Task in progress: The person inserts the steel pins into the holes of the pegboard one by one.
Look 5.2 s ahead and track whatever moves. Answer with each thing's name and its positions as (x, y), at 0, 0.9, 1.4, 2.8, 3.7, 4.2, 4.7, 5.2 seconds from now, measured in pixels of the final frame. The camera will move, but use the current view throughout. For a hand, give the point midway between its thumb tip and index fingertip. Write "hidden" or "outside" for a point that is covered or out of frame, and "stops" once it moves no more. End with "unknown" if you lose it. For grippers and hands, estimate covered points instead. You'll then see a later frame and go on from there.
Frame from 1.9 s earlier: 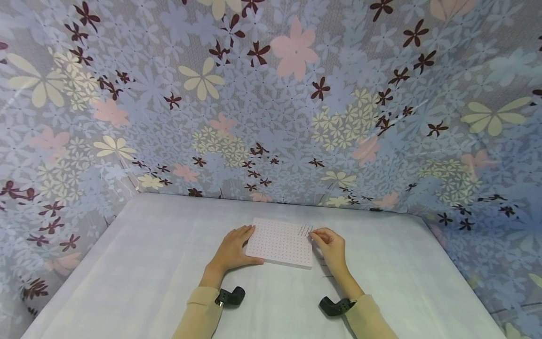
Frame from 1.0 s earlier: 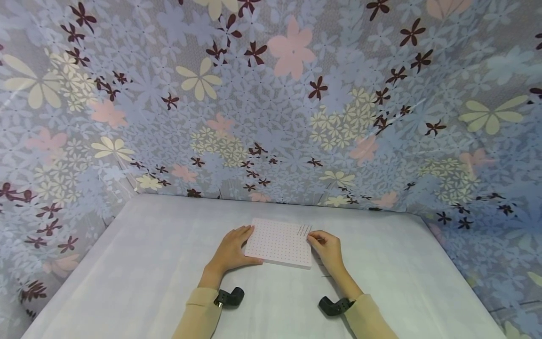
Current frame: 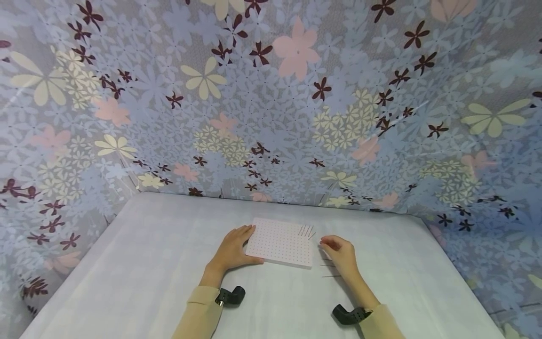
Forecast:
thin steel pin: (327, 260) (327, 260) (327, 258) (334, 246) (331, 242) (322, 242) (316, 240) (310, 240)
right hand: (327, 241) (334, 258) (334, 257) (340, 242) (337, 239) (328, 238) (322, 237) (317, 237)

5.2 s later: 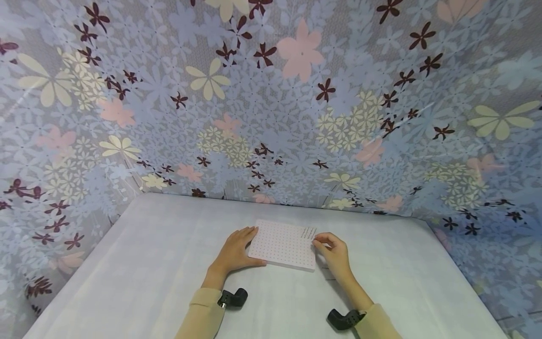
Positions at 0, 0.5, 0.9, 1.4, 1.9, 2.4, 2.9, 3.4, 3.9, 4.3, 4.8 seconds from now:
thin steel pin: (326, 268) (326, 268) (326, 268) (326, 268) (326, 268) (326, 268) (326, 268) (326, 268) (331, 269) (332, 264) (341, 254)
right hand: (320, 239) (320, 240) (318, 243) (318, 243) (321, 243) (327, 246) (336, 257) (337, 263) (338, 264) (337, 262) (349, 250)

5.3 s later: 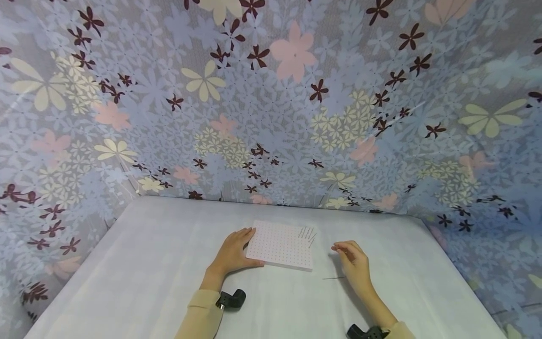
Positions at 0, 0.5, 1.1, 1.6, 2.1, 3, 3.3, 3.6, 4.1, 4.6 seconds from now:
thin steel pin: (334, 250) (322, 247) (311, 244) stops
right hand: (341, 245) (330, 244) (318, 243) (317, 245) (316, 247) (319, 249) (325, 253) (332, 256) (331, 265) (334, 270)

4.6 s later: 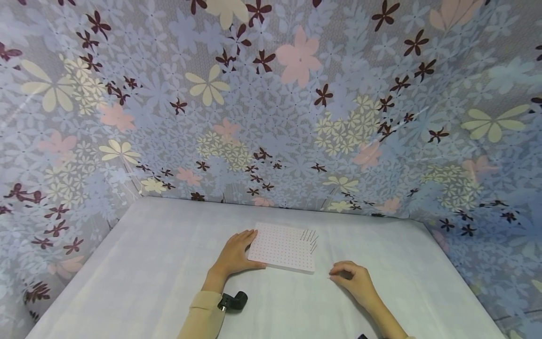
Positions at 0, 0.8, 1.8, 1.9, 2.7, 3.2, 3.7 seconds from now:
thin steel pin: (332, 277) (332, 273) (337, 260) (338, 258) (317, 250) (313, 251) (313, 252)
right hand: (336, 273) (336, 271) (343, 255) (344, 253) (326, 247) (323, 246) (320, 247)

